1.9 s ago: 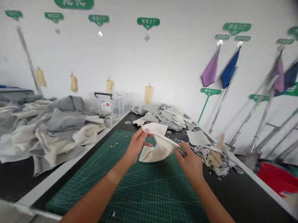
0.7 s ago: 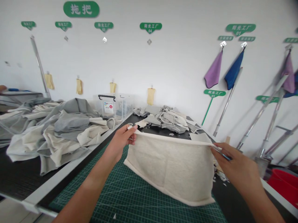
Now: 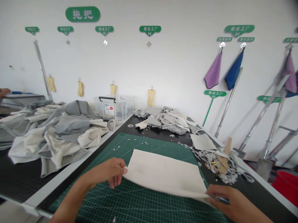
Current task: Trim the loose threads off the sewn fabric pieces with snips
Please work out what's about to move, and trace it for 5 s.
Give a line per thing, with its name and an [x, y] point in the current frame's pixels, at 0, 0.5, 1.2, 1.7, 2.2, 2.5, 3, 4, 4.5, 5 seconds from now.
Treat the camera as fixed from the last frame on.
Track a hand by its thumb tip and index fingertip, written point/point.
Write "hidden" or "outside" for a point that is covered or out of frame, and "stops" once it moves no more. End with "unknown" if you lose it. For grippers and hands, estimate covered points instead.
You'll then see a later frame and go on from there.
cream fabric piece: [164, 175] [163, 183] [162, 179] stops
blue thread snips: [219, 198] [193, 169] [150, 145] [149, 148] [149, 147] [149, 149] [150, 148] stops
left hand: [128, 169]/[124, 173] [137, 154]/[132, 161] [141, 147]/[140, 143] [142, 145]/[141, 143] [144, 148]/[144, 145] [145, 149]/[144, 147] [144, 147]/[145, 145] [145, 145]/[146, 146] stops
right hand: [207, 197]/[208, 201] [186, 171]/[188, 179] [147, 146]/[147, 147] [148, 148]/[146, 148] [148, 148]/[147, 145] [146, 148]/[145, 147] [147, 148]/[147, 149] [147, 147]/[148, 148] stops

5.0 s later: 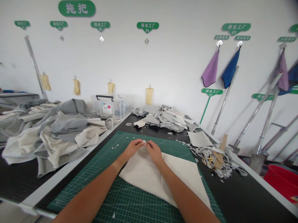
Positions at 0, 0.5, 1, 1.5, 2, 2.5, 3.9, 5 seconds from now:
cream fabric piece: [161, 177] [161, 177] [161, 177] [161, 177] [161, 177] [160, 177] [161, 176] [151, 168]
blue thread snips: [149, 144] hidden hidden hidden hidden hidden [152, 144] [178, 150]
left hand: [144, 143]/[146, 144] [144, 143]/[146, 145] [144, 143]/[146, 144] [145, 144]/[145, 146] [145, 144]/[145, 146] [144, 144]/[145, 146] [141, 140]/[141, 142] [156, 145]/[157, 145]
right hand: [147, 143]/[146, 146] [148, 142]/[147, 149] [148, 143]/[148, 149] [147, 144]/[148, 149] [146, 144]/[148, 149] [146, 144]/[148, 149] [148, 143]/[149, 147] [175, 151]/[180, 155]

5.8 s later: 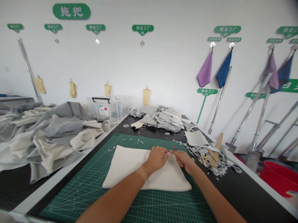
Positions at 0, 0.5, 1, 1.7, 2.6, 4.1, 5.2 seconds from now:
right hand: [170, 151]/[179, 155] [172, 148]/[176, 155] [169, 152]/[176, 155] [170, 151]/[179, 156] [170, 150]/[178, 156] [170, 152]/[170, 152] [169, 151]/[170, 153]

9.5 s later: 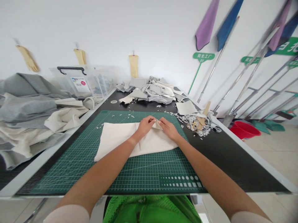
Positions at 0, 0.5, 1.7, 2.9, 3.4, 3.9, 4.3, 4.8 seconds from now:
cream fabric piece: [136, 139] [137, 139] [137, 139] [142, 141] [144, 139] [144, 139] stops
blue thread snips: hidden hidden [164, 121] [172, 117] [174, 117] stops
left hand: [155, 120]/[156, 121] [156, 120]/[157, 121] [157, 122]/[157, 121] [152, 118]/[149, 123] unknown
right hand: [160, 121]/[160, 125] [160, 120]/[160, 124] [160, 121]/[160, 123] [168, 116]/[167, 118] [170, 115]/[170, 117] stops

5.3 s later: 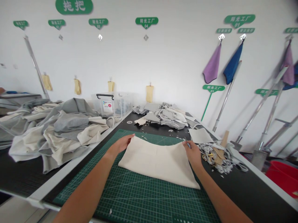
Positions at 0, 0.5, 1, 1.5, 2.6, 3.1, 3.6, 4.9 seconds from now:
cream fabric piece: [156, 162] [157, 161] [156, 161] [157, 161] [158, 162] [159, 160] [160, 146] [171, 178]
left hand: [136, 136]/[136, 139] [139, 140]/[140, 140] [134, 144]/[134, 142] [135, 137]/[137, 138] [130, 147]/[131, 145] [133, 133]/[133, 132] [129, 121]/[128, 121] [180, 156]/[181, 154]

